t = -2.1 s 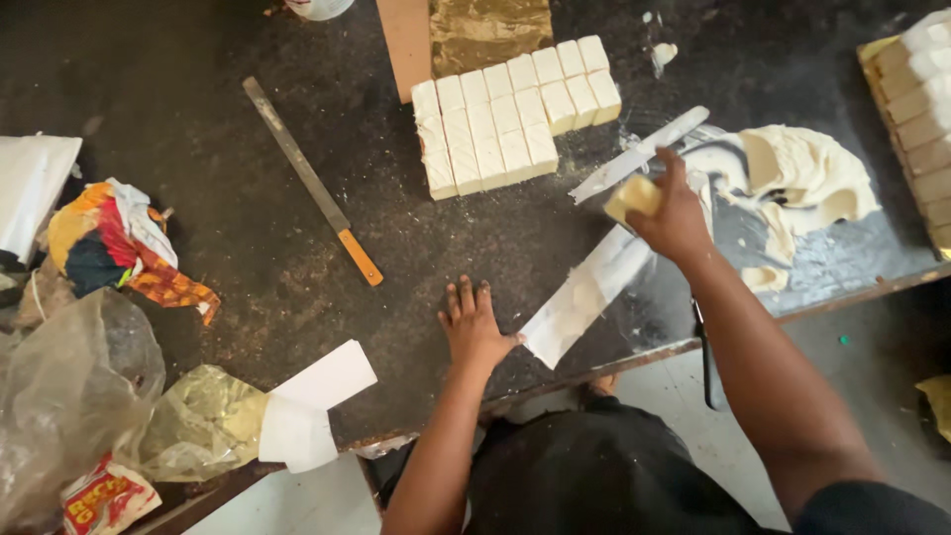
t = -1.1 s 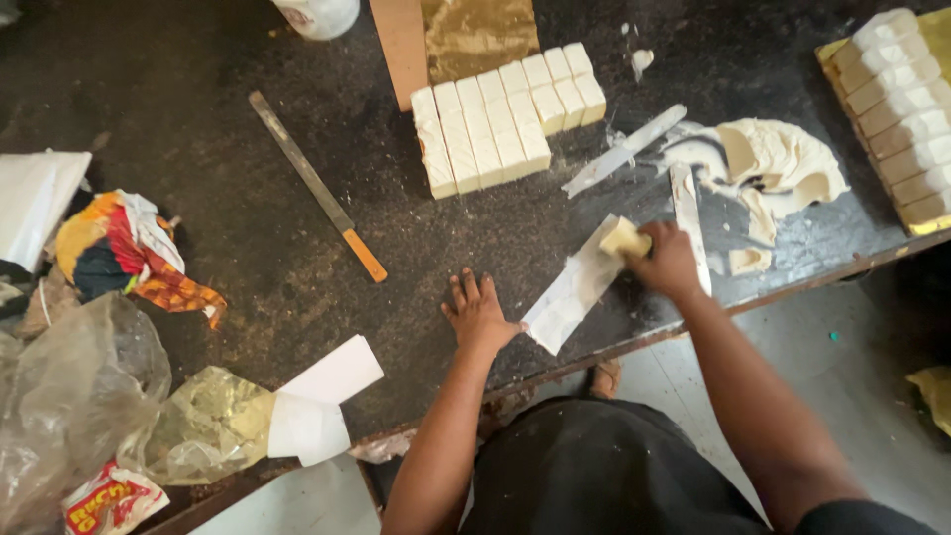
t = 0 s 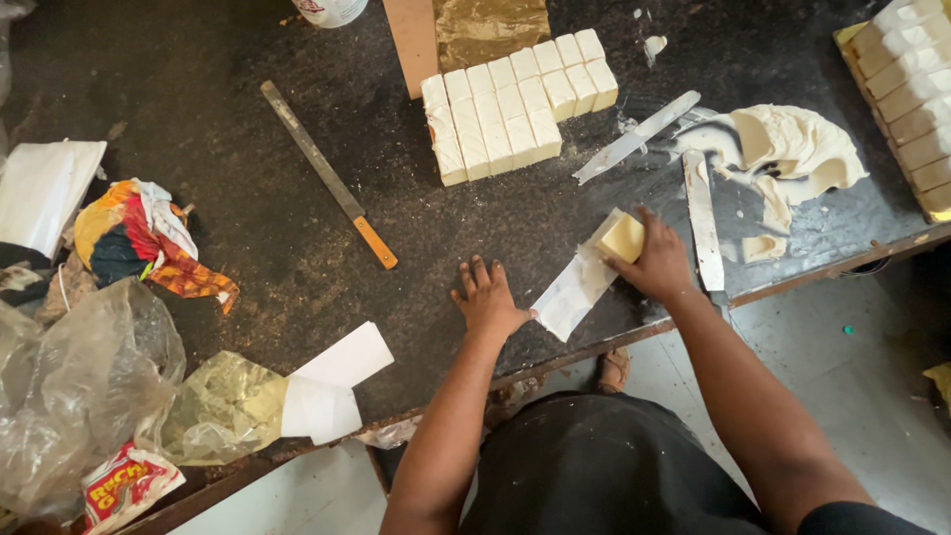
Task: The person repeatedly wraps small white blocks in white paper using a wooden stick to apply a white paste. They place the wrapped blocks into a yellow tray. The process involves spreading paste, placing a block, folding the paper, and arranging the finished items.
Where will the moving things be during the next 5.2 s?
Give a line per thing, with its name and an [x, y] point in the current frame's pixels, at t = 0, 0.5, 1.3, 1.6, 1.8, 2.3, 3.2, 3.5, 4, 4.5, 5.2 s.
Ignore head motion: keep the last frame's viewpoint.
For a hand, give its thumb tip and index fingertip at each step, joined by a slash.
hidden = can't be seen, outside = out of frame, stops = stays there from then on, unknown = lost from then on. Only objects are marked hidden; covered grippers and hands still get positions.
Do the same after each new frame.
small frosted cake block: [621, 238] [605, 263] [584, 286] [582, 287] [584, 287] [556, 310] [731, 319] outside outside outside outside
white paper strip: [580, 285] [575, 293] [566, 301] [568, 302] [570, 302] [554, 312] [721, 329] outside outside outside outside
left hand: [535, 317]/[494, 261] [535, 318]/[494, 262] [538, 318]/[496, 263] [536, 317]/[495, 262] [536, 318]/[496, 262] [531, 320]/[497, 264] [680, 352]/[658, 273] [920, 287]/[903, 241] outside outside [933, 240]/[876, 191]
right hand: [612, 256]/[645, 206] [603, 280]/[628, 245] [580, 307]/[601, 261] [592, 286]/[612, 248] [585, 300]/[597, 264] [572, 308]/[582, 273] [701, 357]/[715, 283] outside outside outside outside/[931, 140]

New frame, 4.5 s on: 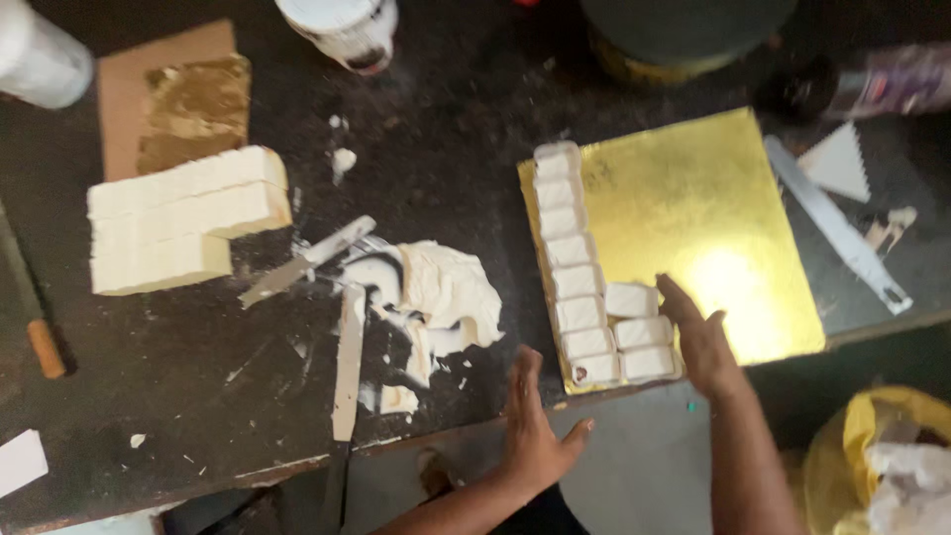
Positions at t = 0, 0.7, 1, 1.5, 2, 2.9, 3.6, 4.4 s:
black-handled palette knife: [345, 412] [345, 412] [345, 412] [345, 412] [345, 412] [345, 412] [345, 412] [478, 369]
white paper strip: outside outside outside outside outside outside [99, 430] outside
left hand: [582, 423]/[527, 361] [576, 398]/[543, 337] [571, 386]/[543, 332] [410, 391]/[372, 345] [7, 462]/outside outside [49, 420]/[124, 369] outside
right hand: [710, 308]/[661, 283] [668, 292]/[611, 294] [620, 334]/[637, 281] [429, 435]/[421, 365] [165, 459]/[134, 413] outside [225, 386]/[219, 384] [448, 410]/[464, 415]

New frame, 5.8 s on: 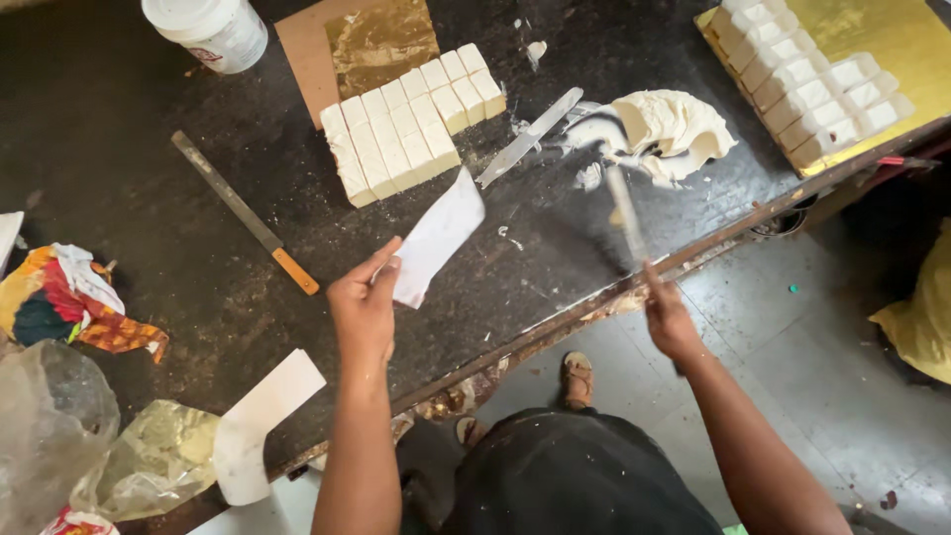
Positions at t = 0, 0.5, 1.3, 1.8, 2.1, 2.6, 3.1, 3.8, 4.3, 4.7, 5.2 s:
black-handled palette knife: [642, 260] [675, 315] [672, 303] [613, 266] [522, 350] [655, 332] [671, 318] [585, 276] [608, 252] [645, 238] [567, 343]
white paper strip: [438, 238] [491, 250] [366, 271] [332, 304] [354, 268] [507, 221] [519, 241] [515, 249] [530, 243] [542, 244] [544, 237]
left hand: [396, 260]/[395, 237] [440, 284]/[441, 270] [335, 307]/[330, 290] [305, 344]/[302, 327] [318, 311]/[316, 291] [467, 251]/[464, 237] [477, 276]/[462, 257] [486, 287]/[476, 269] [503, 304]/[503, 269] [509, 317]/[502, 284] [510, 322]/[498, 287]
right hand: [647, 304]/[644, 261] [686, 368]/[686, 354] [673, 318]/[674, 284] [605, 286]/[604, 264] [534, 360]/[520, 334] [663, 359]/[654, 332] [676, 336]/[666, 298] [591, 300]/[586, 273] [604, 270]/[613, 242] [635, 255]/[646, 227] [570, 366]/[568, 339]

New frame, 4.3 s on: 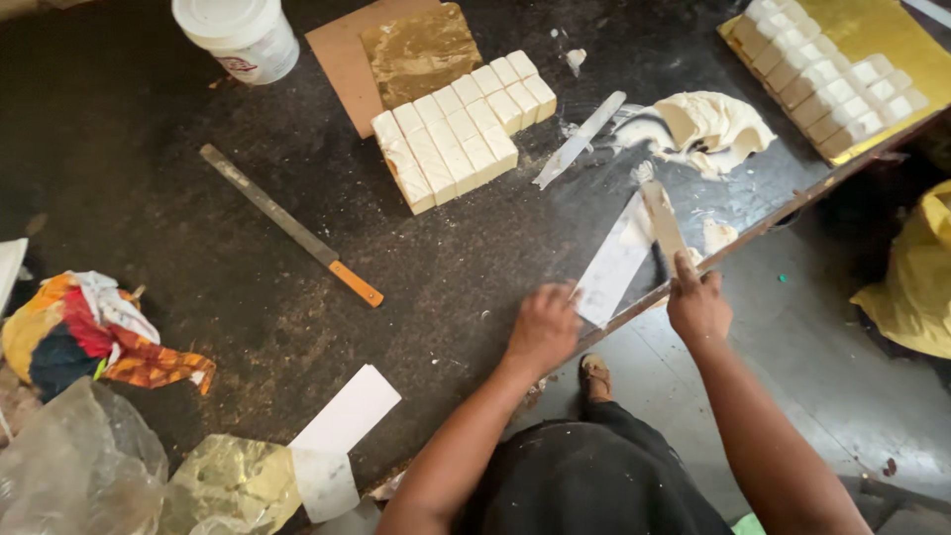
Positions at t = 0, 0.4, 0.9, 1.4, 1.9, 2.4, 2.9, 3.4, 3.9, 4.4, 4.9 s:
black-handled palette knife: [679, 265] [713, 252] [644, 363] [649, 314] [684, 245] [739, 259] [691, 179] [731, 178] stops
white paper strip: [617, 260] [627, 260] [630, 253] [630, 257] [625, 256] [624, 263] [598, 267] [608, 266] [608, 266] [608, 266] [621, 253]
small frosted cake block: [502, 150] [502, 150] [502, 150] [502, 150] [502, 150] [502, 150] [502, 150] [502, 150] [502, 150] [615, 150] [651, 193]
left hand: [579, 322]/[576, 287] [586, 335]/[573, 302] [587, 339]/[569, 305] [587, 332]/[568, 304] [574, 311]/[564, 306] [561, 308]/[556, 307] [542, 323]/[535, 315] [443, 400]/[426, 390] [481, 395]/[467, 377] [549, 313]/[522, 316] [563, 308]/[534, 307]
right hand: [672, 283]/[678, 255] [703, 267]/[711, 239] [651, 381]/[643, 353] [657, 330]/[647, 300] [689, 257]/[687, 232] [749, 266]/[746, 235] [699, 187]/[672, 167] [531, 195]/[556, 134] [527, 169]/[547, 103] [616, 174]/[624, 104] [642, 212]/[648, 157]

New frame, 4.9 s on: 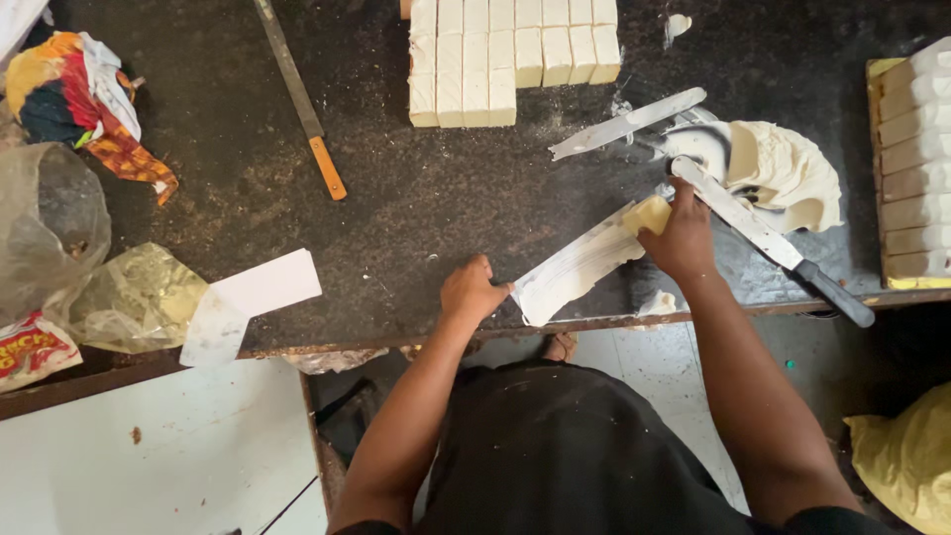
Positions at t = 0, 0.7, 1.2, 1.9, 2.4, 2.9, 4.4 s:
white paper strip: [587, 263] [579, 269] [577, 271] [567, 281] [556, 280] [548, 284] [532, 299]
small frosted cake block: [646, 217] [630, 238] [633, 230] [603, 261] [580, 257] [563, 272] [531, 300]
left hand: [512, 288]/[487, 273] [514, 288]/[489, 269] [515, 289]/[490, 269] [516, 288]/[491, 271] [515, 290]/[490, 273] [515, 291]/[492, 274] [491, 276]/[484, 267]
right hand: [643, 232]/[676, 176] [623, 238]/[688, 200] [614, 249]/[671, 184] [588, 270]/[628, 226] [582, 271]/[605, 223] [562, 290]/[584, 264] [534, 327]/[557, 293]

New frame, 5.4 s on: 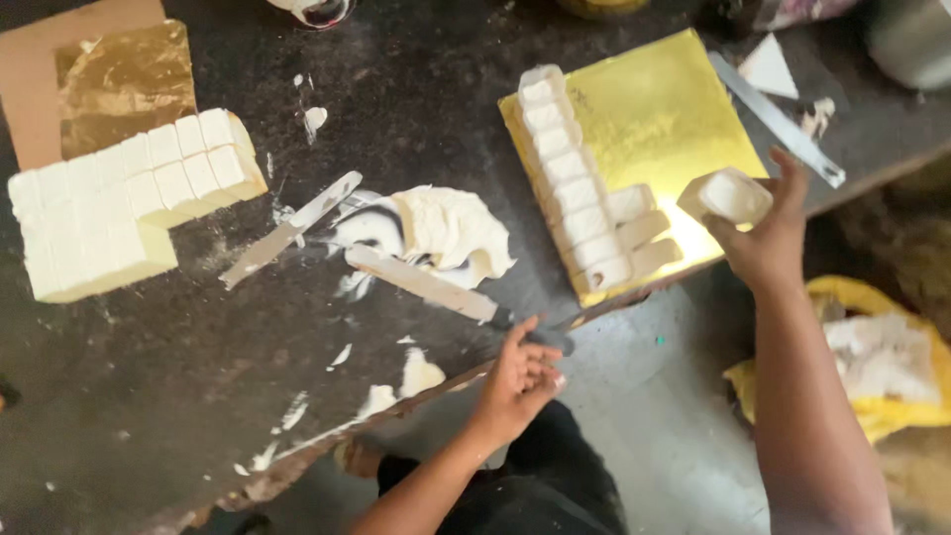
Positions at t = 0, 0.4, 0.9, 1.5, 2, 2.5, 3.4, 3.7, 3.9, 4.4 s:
black-handled palette knife: [461, 300] [461, 300] [461, 300] hidden hidden hidden [546, 288] [570, 356] [415, 369] [438, 349]
white paper strip: [728, 201] [618, 155] hidden hidden hidden hidden [660, 112] stops
small frosted cake block: [731, 198] [618, 154] hidden hidden hidden hidden [660, 111] stops
white paper strip: outside outside outside outside outside outside [113, 363] [35, 400] [5, 429] outside
left hand: [560, 376]/[534, 316] [576, 346]/[546, 296] [434, 255]/[470, 252] outside outside [72, 436]/[23, 434] [146, 369]/[152, 344] [75, 401]/[74, 374] [57, 414]/[51, 390] outside
right hand: [710, 216]/[777, 152] [633, 179]/[606, 134] [475, 314]/[437, 239] outside outside [130, 352]/[121, 331] [554, 305]/[561, 291] [566, 367]/[589, 333] [415, 400]/[433, 373] [447, 362]/[456, 350]

